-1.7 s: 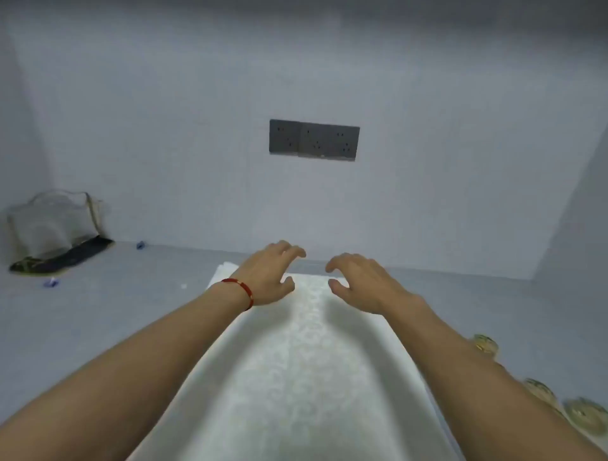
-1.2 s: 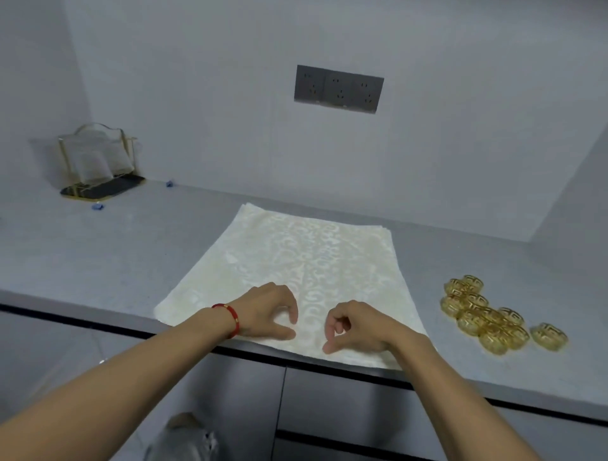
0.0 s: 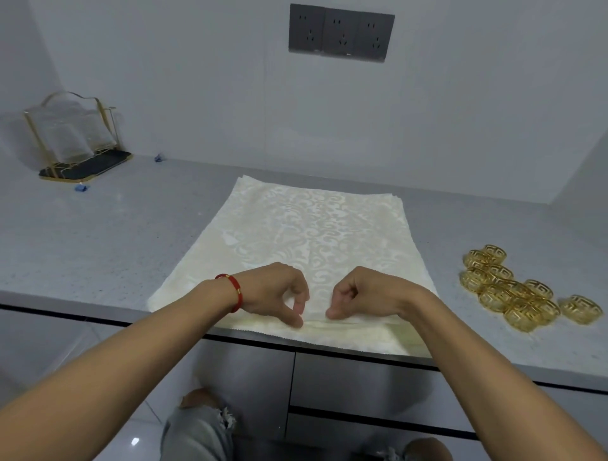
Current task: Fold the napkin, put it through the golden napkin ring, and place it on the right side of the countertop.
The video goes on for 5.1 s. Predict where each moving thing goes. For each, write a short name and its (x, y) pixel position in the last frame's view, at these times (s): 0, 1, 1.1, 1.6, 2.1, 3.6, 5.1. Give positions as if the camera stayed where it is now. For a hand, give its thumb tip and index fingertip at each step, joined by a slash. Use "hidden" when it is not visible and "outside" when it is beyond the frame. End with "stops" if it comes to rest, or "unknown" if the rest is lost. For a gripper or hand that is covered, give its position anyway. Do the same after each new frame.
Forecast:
cream patterned napkin: (309, 255) (311, 247) (310, 250) (317, 244) stops
left hand: (303, 324)/(297, 316) (211, 244)/(194, 262) (210, 259)/(193, 276) (224, 213)/(211, 225) (223, 204)/(223, 215) (302, 255)/(300, 233) (230, 203)/(237, 200)
right hand: (325, 316)/(335, 318) (416, 253)/(419, 266) (419, 269)/(423, 283) (415, 227)/(426, 240) (403, 227)/(412, 227) (363, 257)/(383, 242) (286, 253)/(278, 237)

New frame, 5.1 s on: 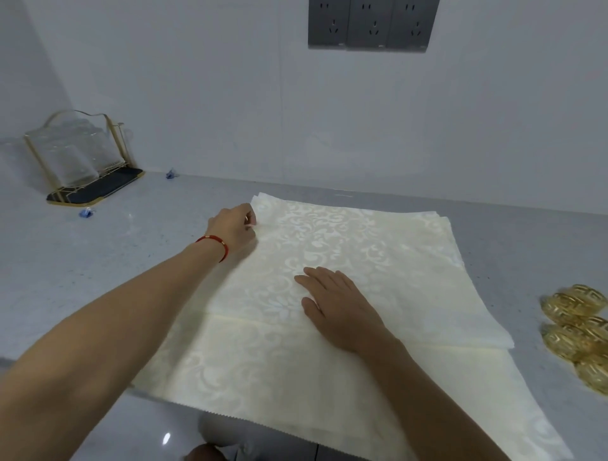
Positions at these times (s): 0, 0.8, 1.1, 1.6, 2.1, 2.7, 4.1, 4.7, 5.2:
cream patterned napkin: (347, 271) (362, 285) (360, 288) (373, 288) (361, 290) (349, 288) (345, 294) (350, 293) (330, 282)
left hand: (243, 230)/(251, 226) (245, 305)/(254, 293) (244, 307)/(249, 298) (247, 310)/(249, 307) (294, 289)/(299, 270) (320, 294)/(316, 277) (320, 293)/(319, 276) (346, 307)/(338, 286) (343, 320)/(352, 302)
right hand: (307, 297)/(299, 275) (335, 300)/(338, 280) (337, 301)/(338, 286) (328, 286)/(329, 260) (301, 283)/(301, 256) (442, 255)/(439, 244) (351, 337)/(359, 330) (454, 306)/(460, 313) (431, 252)/(412, 249)

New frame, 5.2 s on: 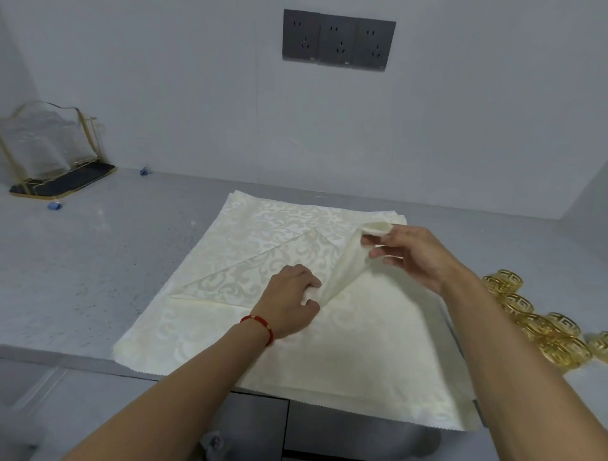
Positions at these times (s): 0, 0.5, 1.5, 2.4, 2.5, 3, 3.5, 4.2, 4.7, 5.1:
cream patterned napkin: (299, 266) (278, 269) (279, 266) (293, 267) (297, 263) (313, 261) (315, 258) (307, 261) (346, 285) (350, 286)
left hand: (310, 299)/(318, 285) (304, 301)/(320, 289) (303, 278)/(313, 280) (230, 250)/(232, 247) (245, 227)/(246, 232) (290, 242)/(287, 238) (296, 235)/(292, 233) (314, 286)/(305, 274) (292, 284)/(305, 270) (299, 278)/(302, 286)
right hand: (384, 239)/(369, 236) (330, 243)/(337, 249) (320, 260)/(323, 270) (302, 293)/(305, 266) (301, 294)/(306, 267) (308, 294)/(311, 259) (307, 293)/(302, 279) (307, 232)/(299, 232) (394, 274)/(407, 286) (395, 289)/(393, 286)

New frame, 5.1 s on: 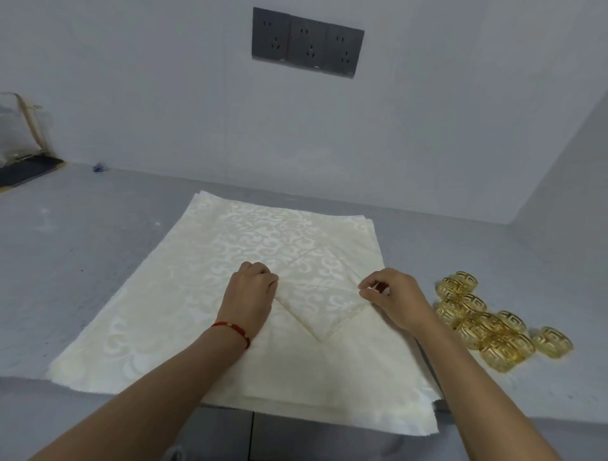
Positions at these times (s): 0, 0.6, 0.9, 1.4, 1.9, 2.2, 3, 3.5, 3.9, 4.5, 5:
left hand: (267, 283)/(270, 291) (269, 280)/(282, 286) (265, 284)/(278, 293) (265, 294)/(280, 296) (274, 278)/(284, 280) (271, 278)/(279, 286) (284, 269)/(274, 269) (277, 278)/(281, 290) (273, 283)/(276, 289) (293, 283)/(291, 278) (295, 277)/(293, 275)
right hand: (363, 292)/(361, 290) (372, 301)/(355, 290) (342, 314)/(344, 317) (342, 313)/(360, 323) (348, 296)/(365, 317) (350, 303)/(352, 292) (333, 256)/(331, 254) (327, 256)/(329, 256) (327, 282)/(329, 291) (322, 299)/(324, 280) (333, 291)/(336, 272)

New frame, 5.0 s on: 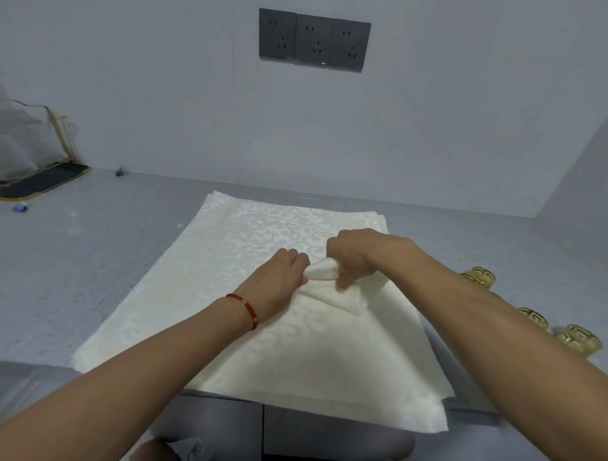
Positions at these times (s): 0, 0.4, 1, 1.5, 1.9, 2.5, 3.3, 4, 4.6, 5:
cream patterned napkin: (333, 287) (318, 319) (334, 312) (342, 316) (345, 320) (302, 239) (315, 272) (330, 309) stops
golden napkin ring: (465, 309) (465, 309) (465, 309) (465, 309) (426, 309) (356, 308) (327, 299) (328, 319) stops
left hand: (302, 273)/(300, 272) (291, 326)/(302, 318) (302, 316)/(306, 297) (330, 307)/(320, 307) (325, 316)/(313, 311) (298, 251)/(305, 246) (304, 286)/(314, 272) (314, 279)/(306, 266) (300, 299)/(304, 268) (302, 263)/(297, 253)
right hand: (341, 287)/(344, 268) (376, 329)/(354, 328) (349, 302)/(368, 298) (346, 303)/(371, 299) (466, 307)/(461, 299) (355, 308)/(366, 289) (318, 309)/(334, 284) (345, 284)/(361, 275) (357, 303)/(352, 274) (359, 268)/(356, 259)

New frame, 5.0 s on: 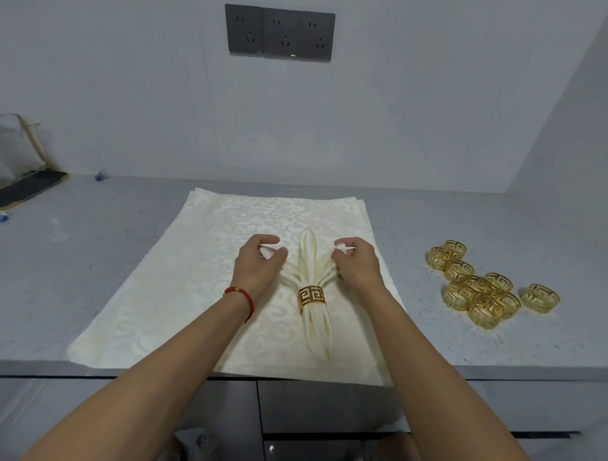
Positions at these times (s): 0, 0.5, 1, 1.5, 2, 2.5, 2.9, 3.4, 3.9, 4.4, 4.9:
cream patterned napkin: (312, 287) (307, 277) (396, 228) (516, 220) (511, 199) stops
golden napkin ring: (312, 298) (310, 293) (399, 244) (521, 231) (516, 208) (515, 206) stops
cream patterned napkin: (233, 261) (233, 261) (233, 261) (233, 261) (233, 261) (233, 261) (233, 261) (233, 261) (233, 261) (256, 273) (268, 264)
left hand: (284, 247)/(278, 239) (280, 247)/(277, 232) (361, 223)/(359, 213) (416, 231)/(416, 224) (420, 228)/(419, 222) (423, 227)/(421, 221) (420, 232)/(418, 229) (399, 228)/(413, 217) (286, 298)/(298, 301) (278, 359)/(276, 345) (198, 308)/(197, 311)
right hand: (338, 248)/(335, 241) (298, 290)/(331, 267) (390, 245)/(416, 234) (515, 231)/(540, 227) (503, 211)/(530, 211) (521, 213)/(537, 216) (518, 210)/(537, 214) (453, 209)/(450, 207) (298, 344)/(301, 329) (294, 344)/(302, 345) (351, 305)/(348, 302)

